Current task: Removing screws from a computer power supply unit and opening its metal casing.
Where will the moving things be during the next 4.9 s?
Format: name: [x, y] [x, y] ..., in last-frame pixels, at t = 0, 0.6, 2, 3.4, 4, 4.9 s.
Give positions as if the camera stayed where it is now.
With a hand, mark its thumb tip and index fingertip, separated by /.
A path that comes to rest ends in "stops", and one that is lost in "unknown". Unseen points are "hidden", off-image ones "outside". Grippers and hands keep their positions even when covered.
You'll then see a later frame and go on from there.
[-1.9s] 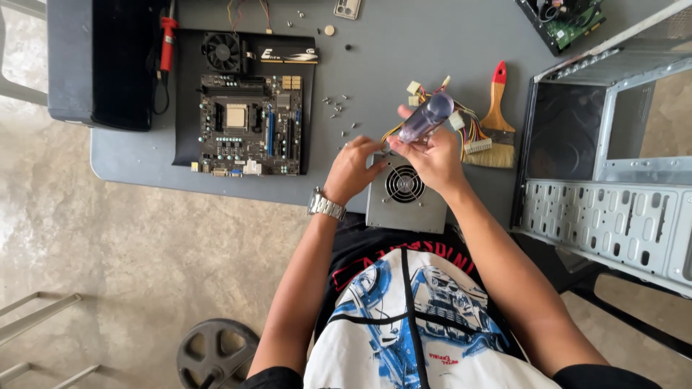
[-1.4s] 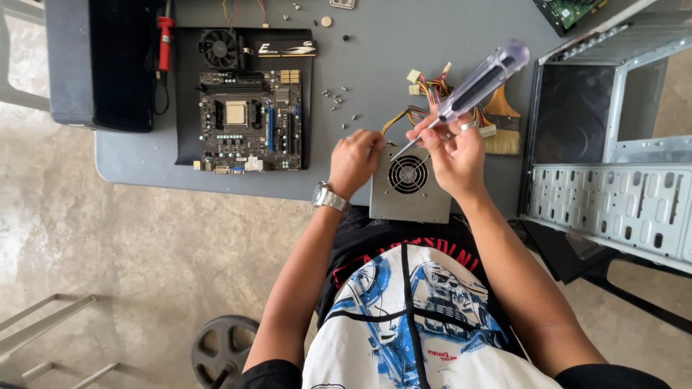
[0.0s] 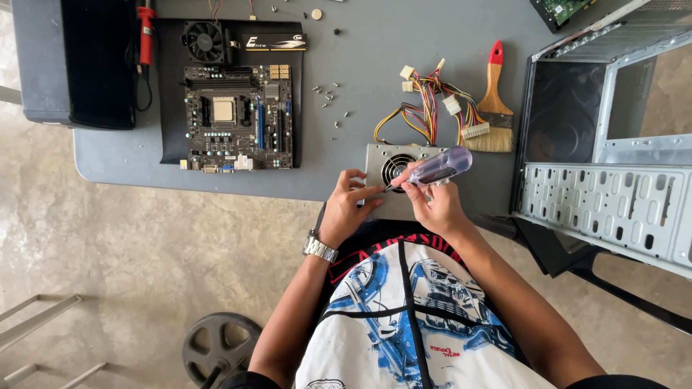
screwdriver with clear purple handle: [432, 171] [427, 174] [430, 205] [407, 191] [449, 162] [547, 176]
left hand: [381, 201]/[382, 187] [381, 201]/[381, 187] [396, 206]/[404, 199] [387, 197]/[391, 193] [384, 203]/[376, 194] [402, 195]/[405, 188]
right hand: [403, 182]/[406, 167] [395, 184]/[398, 174] [431, 236]/[402, 224] [402, 222]/[396, 144] [429, 162]/[432, 152] [576, 147]/[571, 159]

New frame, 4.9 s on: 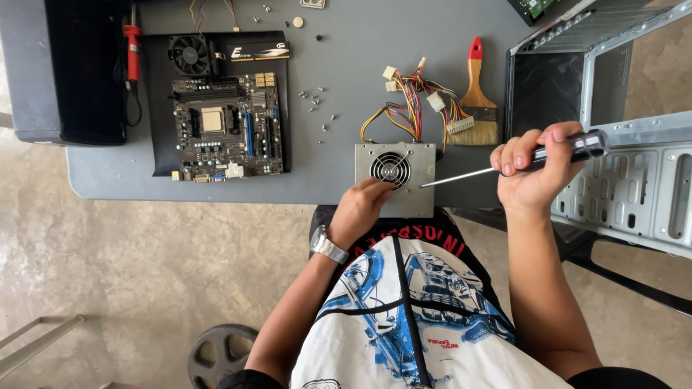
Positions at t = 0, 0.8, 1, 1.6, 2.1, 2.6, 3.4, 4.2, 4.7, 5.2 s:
screwdriver with clear purple handle: [524, 162] [470, 176] [450, 167] [476, 145] [460, 148] [464, 148] [473, 192] [457, 158] [450, 159] [471, 158]
left hand: [390, 192]/[393, 186] [416, 198]/[405, 164] [417, 186]/[405, 155] [419, 172]/[416, 156] [417, 171]/[412, 160] [416, 172]/[411, 168] [421, 177]/[422, 158] [432, 174]/[429, 166] [437, 178]/[424, 163] [432, 177]/[412, 171]
right hand: [549, 131]/[545, 144] [504, 199]/[458, 177] [470, 175]/[437, 162] [466, 165]/[459, 168] [451, 169]/[444, 162] [466, 163]/[454, 163] [493, 222]/[446, 207] [490, 122]/[474, 112] [449, 166]/[456, 136] [433, 166]/[461, 118]

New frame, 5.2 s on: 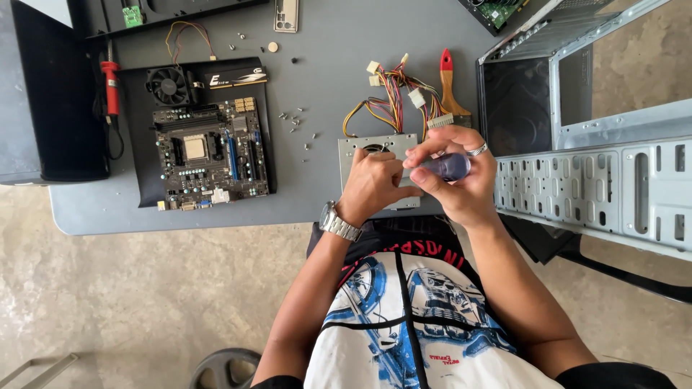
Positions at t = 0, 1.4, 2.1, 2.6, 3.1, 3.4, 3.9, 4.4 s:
screwdriver with clear purple handle: [443, 168] [488, 185] [472, 183] [479, 180] [469, 198] [455, 205] [464, 210] [487, 207]
left hand: [413, 186]/[393, 182] [350, 153]/[352, 157] [298, 142]/[301, 139] [396, 196]/[402, 184] [422, 207]/[418, 200] [422, 210]/[419, 199] [415, 213]/[421, 195] [440, 213]/[448, 206]
right hand: [408, 178]/[430, 131] [463, 182]/[468, 187] [446, 183]/[451, 187] [461, 181]/[460, 186] [441, 205]/[445, 203] [457, 237]/[432, 203] [476, 219]/[453, 197] [485, 202]/[474, 221]

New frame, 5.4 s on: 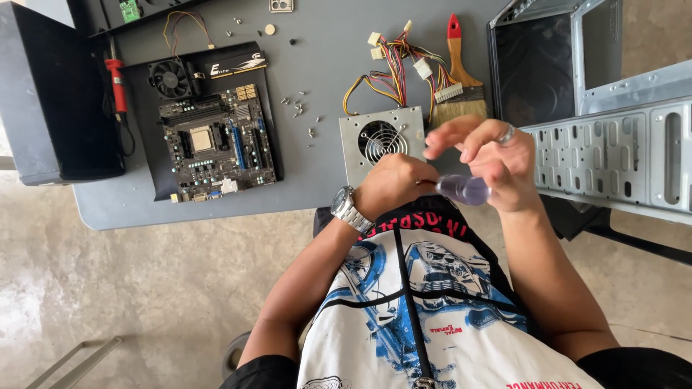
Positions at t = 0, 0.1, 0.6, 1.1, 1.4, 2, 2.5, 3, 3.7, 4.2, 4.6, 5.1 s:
screwdriver with clear purple handle: [458, 188] [459, 185] [447, 166] [452, 167] [458, 166] [449, 191] [457, 178] [513, 140] [513, 151] [434, 173] [420, 168] [374, 193]
left hand: [436, 188]/[434, 182] [443, 188]/[429, 181] [447, 185]/[428, 176] [434, 189]/[441, 159] [449, 186]/[434, 179] [443, 193]/[423, 180] [450, 185]/[436, 175] [426, 185]/[422, 179] [349, 130]/[347, 132] [346, 162]/[350, 150] [356, 193]/[357, 182] [354, 194]/[352, 191]
right hand: [495, 179]/[465, 165] [483, 202]/[466, 168] [465, 201]/[450, 152] [463, 195]/[466, 122] [449, 215]/[457, 136] [446, 231]/[431, 172] [434, 220]/[424, 156] [494, 126]/[504, 124] [498, 141]/[504, 147] [406, 182]/[416, 178] [394, 176]/[404, 172] [398, 204]/[355, 192]

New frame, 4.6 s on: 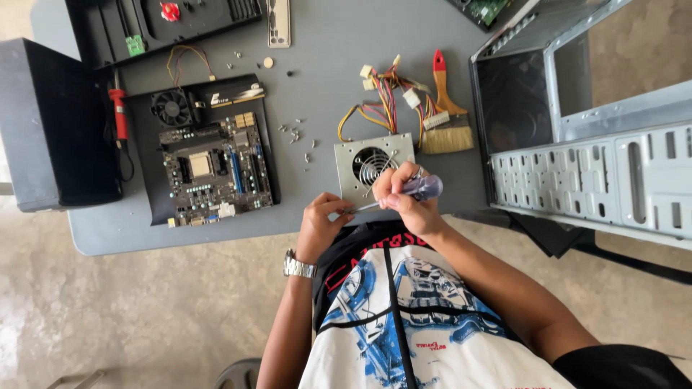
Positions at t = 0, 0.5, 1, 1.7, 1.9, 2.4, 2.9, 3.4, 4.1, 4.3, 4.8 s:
screwdriver with clear purple handle: [411, 191] [370, 216] [364, 215] [335, 247] [343, 260] [331, 247] [337, 231] [340, 221] [358, 217] [352, 218] [371, 225]
left hand: [351, 215]/[352, 204] [349, 216]/[347, 213] [349, 216]/[347, 216] [343, 240]/[333, 230] [349, 234]/[337, 239] [344, 229]/[331, 233] [346, 219]/[333, 221] [352, 216]/[344, 218] [358, 220]/[348, 208] [355, 214]/[347, 209] [356, 227]/[350, 217]
right hand: [387, 199]/[396, 195] [392, 226]/[351, 214] [367, 214]/[346, 208] [320, 259]/[314, 256] [321, 254]/[327, 274] [324, 252]/[307, 216] [338, 253]/[328, 218] [355, 261]/[337, 201] [343, 247]/[345, 200] [348, 261]/[342, 190] [344, 251]/[335, 209]

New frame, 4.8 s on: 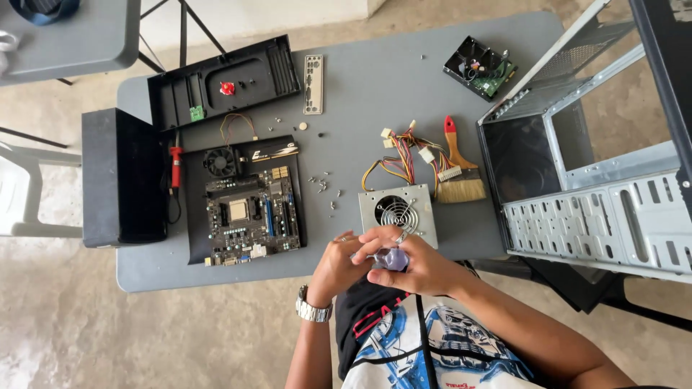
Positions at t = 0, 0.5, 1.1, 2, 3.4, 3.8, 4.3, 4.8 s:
screwdriver with clear purple handle: [391, 258] [369, 263] [365, 259] [481, 206] [457, 181] stops
round wire fan grille: [399, 217] [399, 217] [399, 217] [399, 217] [393, 213] [388, 205] [342, 144] [348, 148]
left hand: [376, 266]/[371, 256] [372, 255]/[360, 260] [377, 257]/[367, 251] [374, 258]/[370, 257] [365, 207]/[356, 198] stops
right hand: [368, 281]/[360, 244] [360, 297]/[352, 256] [353, 289]/[345, 254] [465, 198]/[467, 195] [390, 235]/[385, 203] [379, 211]/[381, 185] [337, 156]/[339, 134] [412, 203]/[429, 185]

